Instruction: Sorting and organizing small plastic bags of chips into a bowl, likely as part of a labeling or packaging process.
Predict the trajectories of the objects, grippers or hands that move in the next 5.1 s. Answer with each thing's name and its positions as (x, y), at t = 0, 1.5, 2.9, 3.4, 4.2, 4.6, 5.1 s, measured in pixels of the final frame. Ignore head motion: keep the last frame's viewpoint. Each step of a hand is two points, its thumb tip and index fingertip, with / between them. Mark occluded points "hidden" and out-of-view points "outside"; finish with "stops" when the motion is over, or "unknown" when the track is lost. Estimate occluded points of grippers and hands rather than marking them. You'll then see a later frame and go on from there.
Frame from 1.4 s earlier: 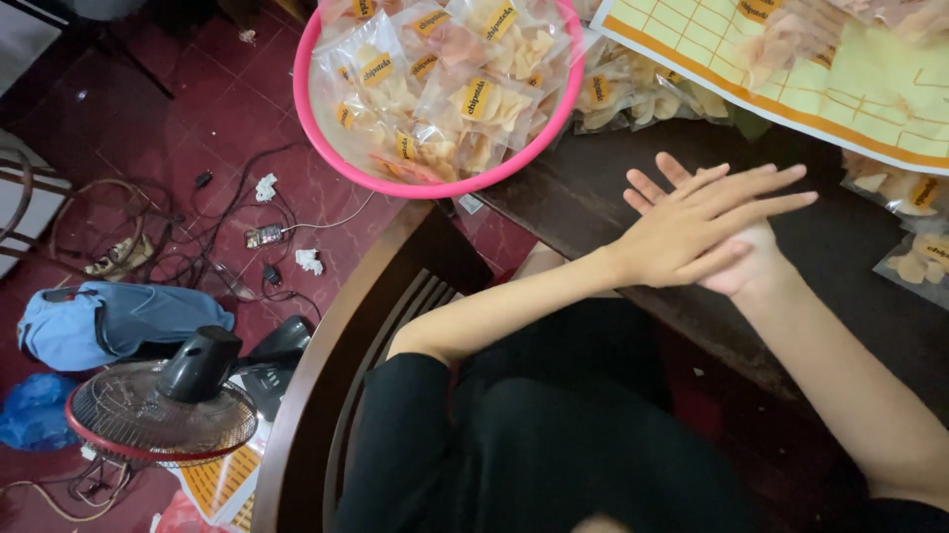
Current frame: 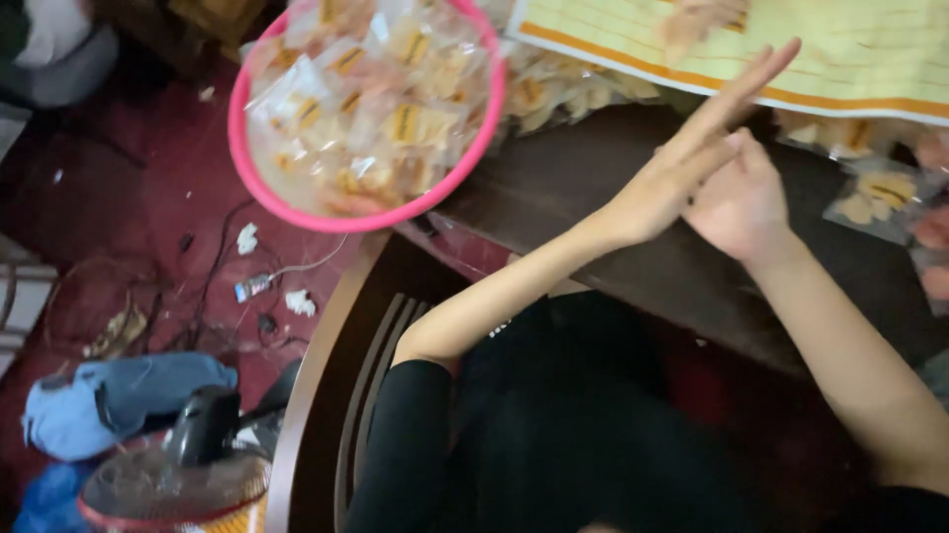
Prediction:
clear bag of pale chips: (878, 197) (849, 197) (829, 65) (789, 21) (835, 83) hidden hidden
clear bag of yellow chips: (842, 135) (842, 135) hidden (865, 113) (839, 111) (806, 74) (783, 56)
clear bag of orange chips: hidden hidden hidden hidden (766, 90) (790, 110) (820, 135)
left hand: (739, 155)/(780, 67) (792, 138)/(850, 111) (819, 104)/(799, 35) (804, 68)/(761, 1) (832, 157)/(837, 68) (802, 84)/(789, 48) (778, 64)/(777, 34)
right hand: (737, 132)/(690, 124) (807, 218)/(851, 122) (768, 166)/(800, 142) (914, 101)/(928, 98) (834, 126)/(842, 112) (889, 112)/outside (789, 145)/(847, 141)

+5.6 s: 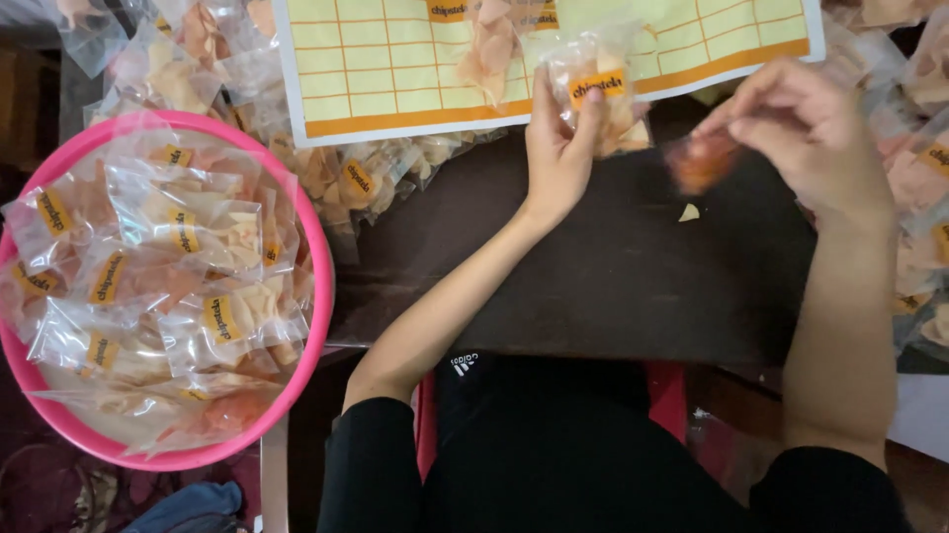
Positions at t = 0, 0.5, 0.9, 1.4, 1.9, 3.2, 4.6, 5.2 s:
clear bag of yellow chips: (599, 95) (651, 125) (649, 134) (555, 156) hidden hidden (97, 376) (97, 376)
clear bag of orange chips: (701, 160) (690, 156) (684, 164) (598, 183) (279, 297) (63, 340) outside outside
left hand: (596, 100)/(574, 64) (660, 150)/(650, 113) (706, 192)/(666, 119) (616, 223)/(543, 139) (267, 365)/(169, 317) (49, 457)/outside outside outside
right hand: (734, 126)/(738, 116) (722, 92)/(739, 84) (711, 118)/(725, 99) (624, 206)/(631, 155) (281, 392)/(227, 327) (39, 388)/outside outside outside

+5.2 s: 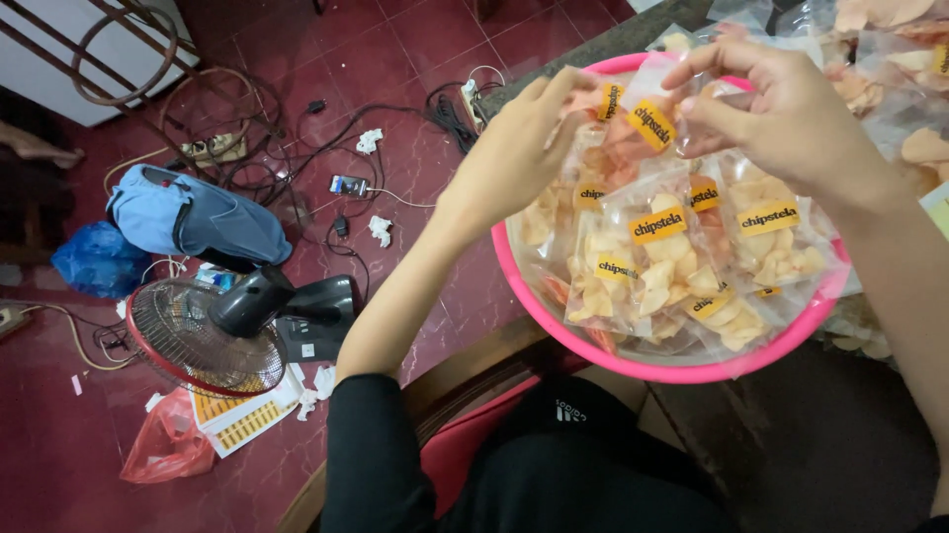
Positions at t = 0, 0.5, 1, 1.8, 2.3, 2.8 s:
yellow label sheet with orange grid: (939, 210) (939, 210) (939, 210) (939, 210) (939, 210) outside
left hand: (581, 122)/(590, 86) (567, 149)/(585, 93) (654, 148)/(673, 75) outside outside outside
right hand: (686, 113)/(672, 89) (680, 128)/(690, 107) (744, 110)/(765, 50) outside outside outside

